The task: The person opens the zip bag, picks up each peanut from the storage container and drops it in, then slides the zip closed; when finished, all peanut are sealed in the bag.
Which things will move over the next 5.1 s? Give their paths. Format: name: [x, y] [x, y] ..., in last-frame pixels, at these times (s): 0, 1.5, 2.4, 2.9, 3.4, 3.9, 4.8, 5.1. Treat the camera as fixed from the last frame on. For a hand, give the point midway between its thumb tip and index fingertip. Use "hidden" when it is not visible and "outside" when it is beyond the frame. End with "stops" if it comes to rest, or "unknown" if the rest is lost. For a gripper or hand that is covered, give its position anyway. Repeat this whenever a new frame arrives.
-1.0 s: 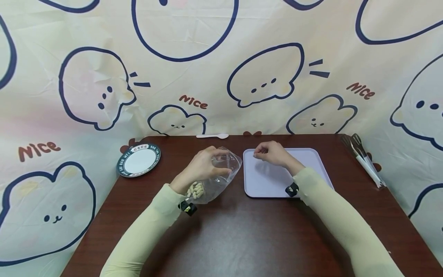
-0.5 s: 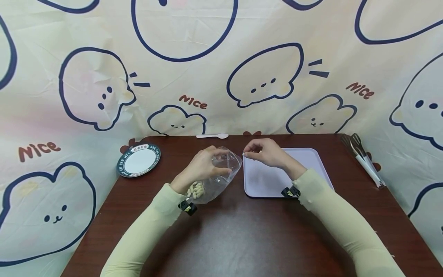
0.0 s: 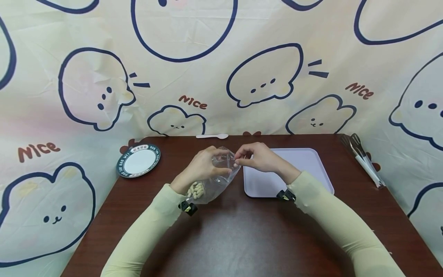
peanut in shell: hidden [257, 153] [258, 156] [256, 156] [247, 150] [239, 154] hidden hidden
right hand: [231, 161] [256, 152] [254, 156] [254, 156] [244, 151] [236, 155] [252, 146] [257, 148]

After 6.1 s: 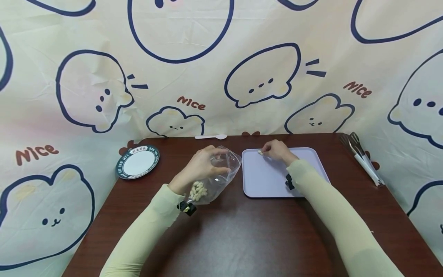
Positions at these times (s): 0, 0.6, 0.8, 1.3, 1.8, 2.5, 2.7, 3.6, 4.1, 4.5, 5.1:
clear zip bag: [213, 179] [213, 179] [213, 179] [213, 179] [213, 179] [213, 179] [212, 179] [216, 176] [215, 175] [216, 173] [219, 172]
peanut in shell: [260, 152] [256, 156] [255, 157] [255, 155] [248, 150] [235, 158] hidden hidden hidden hidden hidden
left hand: [225, 161] [224, 161] [224, 161] [223, 161] [224, 161] [225, 161] [224, 160] [219, 148] [214, 144] [205, 139] [197, 142]
right hand: [259, 153] [254, 155] [253, 157] [252, 155] [246, 152] [233, 159] [231, 159] [232, 169] [230, 170] [232, 166] [235, 158]

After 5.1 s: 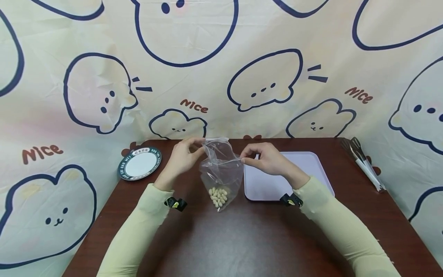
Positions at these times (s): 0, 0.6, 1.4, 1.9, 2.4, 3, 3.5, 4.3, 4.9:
left hand: [200, 144] [197, 145] [192, 143] [195, 142] [191, 141] [209, 140] [228, 145] [231, 153] [231, 152]
right hand: [237, 161] [243, 155] [249, 147] [247, 148] [244, 149] [239, 151] stops

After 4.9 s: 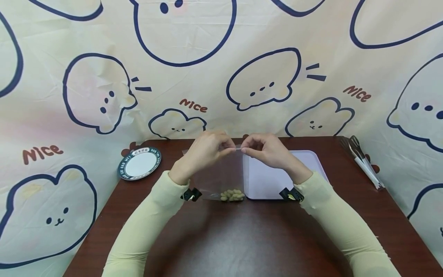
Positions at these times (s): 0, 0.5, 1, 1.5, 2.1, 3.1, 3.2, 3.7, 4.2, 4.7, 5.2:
clear zip bag: [219, 172] [219, 171] [219, 171] [218, 170] [218, 169] [219, 169] [220, 168] [219, 168] [218, 170] [218, 182] [218, 181]
left hand: [230, 151] [230, 150] [230, 151] [227, 151] [219, 151] [198, 149] [197, 149] [189, 149] [185, 150] [182, 163] [189, 150]
right hand: [238, 151] [237, 150] [236, 150] [237, 150] [238, 151] [243, 147] [243, 147] [244, 147] [245, 149] [246, 159] [242, 157]

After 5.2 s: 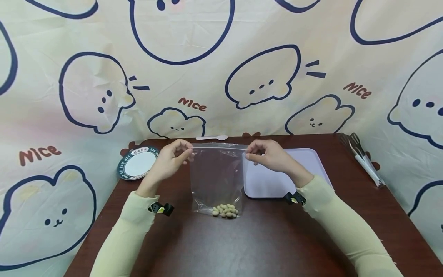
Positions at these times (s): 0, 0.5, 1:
left hand: [188, 150] [192, 154] [199, 165]

